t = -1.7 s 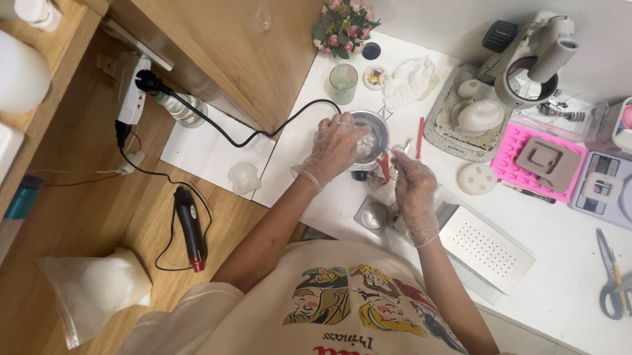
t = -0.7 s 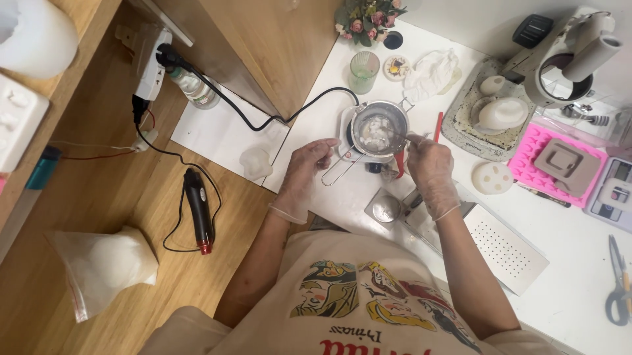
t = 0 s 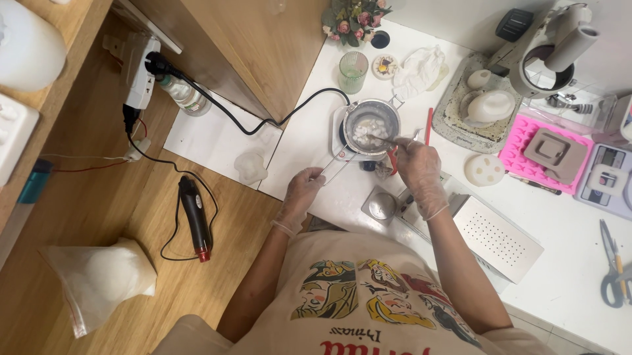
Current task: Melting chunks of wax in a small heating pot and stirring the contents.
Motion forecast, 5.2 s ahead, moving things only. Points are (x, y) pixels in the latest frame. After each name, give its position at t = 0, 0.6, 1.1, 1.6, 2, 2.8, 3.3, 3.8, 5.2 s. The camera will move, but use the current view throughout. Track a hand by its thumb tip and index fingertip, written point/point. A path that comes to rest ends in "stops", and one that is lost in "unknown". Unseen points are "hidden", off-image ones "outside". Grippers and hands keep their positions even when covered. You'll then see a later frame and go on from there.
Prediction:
small metal stirring spoon: (383, 139) (368, 138) (372, 143) (369, 146) (367, 146) (368, 148) (370, 147) (368, 148) (383, 131)
left hand: (323, 177)/(322, 172) (317, 191)/(319, 188) (323, 181)/(325, 180) (326, 172)/(330, 184) (326, 173)/(331, 184) (326, 172)/(331, 184) (326, 173)/(331, 185) (326, 173)/(330, 185) (320, 174)/(326, 183)
right hand: (399, 146)/(396, 141) (386, 144)/(383, 138) (397, 148)/(387, 145) (387, 149)/(380, 148) (387, 149)/(380, 148) (388, 152)/(379, 150) (389, 151)/(381, 150) (389, 151)/(380, 149) (401, 143)/(397, 136)

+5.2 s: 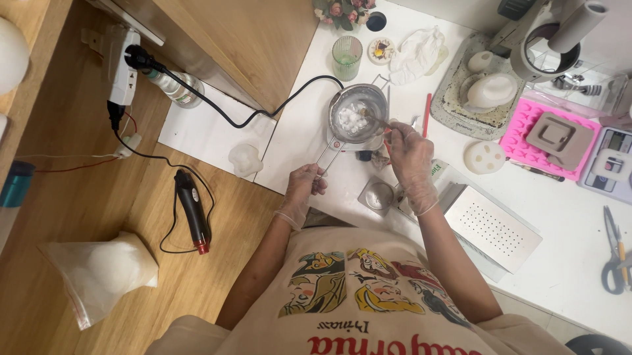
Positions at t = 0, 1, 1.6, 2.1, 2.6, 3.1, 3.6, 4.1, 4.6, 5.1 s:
small metal stirring spoon: (377, 119) (386, 119) (402, 111) (393, 120) (387, 129) (388, 130) (376, 133) (385, 126) (383, 126) (374, 134)
left hand: (316, 165)/(322, 174) (327, 149)/(330, 161) (339, 158)/(343, 162) (338, 159)/(338, 163) (345, 163)/(346, 167) (346, 162)/(346, 167) (346, 163)/(346, 167) (339, 163)/(339, 167) stops
right hand: (396, 132)/(392, 124) (407, 131)/(404, 122) (427, 125)/(420, 116) (402, 128)/(398, 120) (398, 143)/(392, 132) (399, 142)/(393, 132) (393, 139)/(389, 134) (400, 126)/(396, 121) (401, 126)/(397, 124) (393, 134)/(389, 131)

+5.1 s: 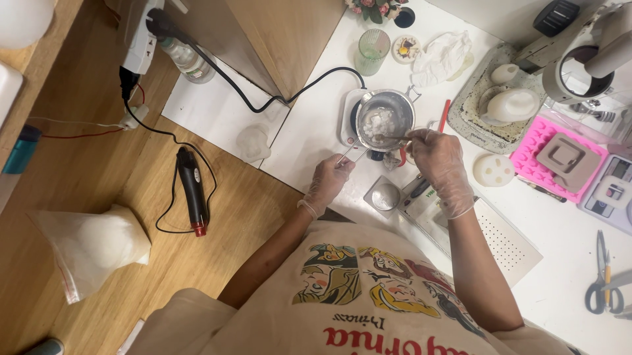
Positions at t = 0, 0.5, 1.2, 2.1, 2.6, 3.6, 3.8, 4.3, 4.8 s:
small metal stirring spoon: (395, 137) (395, 125) (394, 136) (410, 129) (410, 136) (408, 135) (409, 130) stops
left hand: (353, 163)/(351, 166) (353, 163)/(353, 167) (334, 164)/(336, 169) (335, 167)/(340, 177) stops
right hand: (415, 139)/(410, 136) (412, 132)/(406, 127) (422, 139)/(415, 136) (426, 133)/(419, 129) (425, 135)/(420, 135) (419, 139)/(413, 135) (428, 131)/(420, 128) (427, 127)/(420, 121) (429, 128)/(422, 123)

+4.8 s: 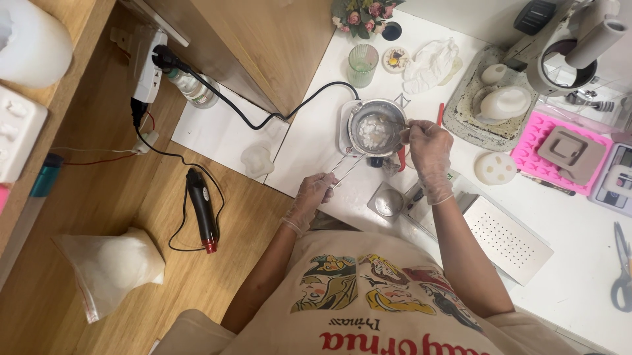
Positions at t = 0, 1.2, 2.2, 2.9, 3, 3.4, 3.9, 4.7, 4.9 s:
small metal stirring spoon: (399, 129) (404, 140) (403, 137) (398, 139) (401, 128) (397, 143) (407, 126) (401, 139) (393, 130)
right hand: (415, 128)/(409, 124) (434, 142)/(425, 140) (431, 141)/(424, 137) (417, 136)/(410, 134) (418, 131)/(411, 128) (413, 139)/(408, 138) (419, 130)/(415, 123) (416, 134)/(408, 130) (413, 135)/(407, 131)

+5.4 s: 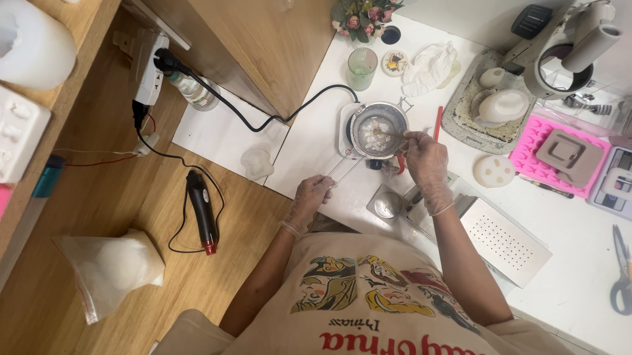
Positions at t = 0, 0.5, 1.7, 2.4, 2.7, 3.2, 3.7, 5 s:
small metal stirring spoon: (390, 134) (390, 130) (399, 142) (396, 133) (387, 137) (381, 137) (377, 138) hidden
right hand: (413, 139)/(406, 136) (414, 137)/(408, 134) (411, 142)/(409, 138) (408, 139)/(404, 134) (401, 139)/(396, 138) (396, 141)/(391, 139) (395, 142)/(391, 137) (409, 141)/(405, 137)

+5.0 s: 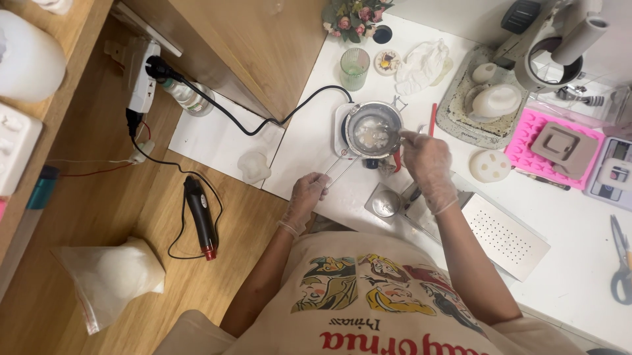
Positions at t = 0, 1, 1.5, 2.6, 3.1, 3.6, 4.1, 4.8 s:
small metal stirring spoon: hidden (360, 129) (368, 123) (364, 128) (360, 120) (362, 137) (351, 133) (350, 143)
left hand: (326, 176)/(330, 181) (362, 118)/(354, 119) (360, 114)/(350, 119) (355, 122)/(347, 129) (346, 113)/(338, 120) (352, 128)/(344, 138) (339, 123)/(332, 133) (338, 132)/(333, 139)
right hand: (404, 138)/(400, 134) (445, 155)/(447, 137) (459, 181)/(462, 174) (456, 182)/(459, 175) (354, 190)/(362, 177) (410, 177)/(419, 160) (407, 176)/(412, 150) (405, 177)/(405, 148)

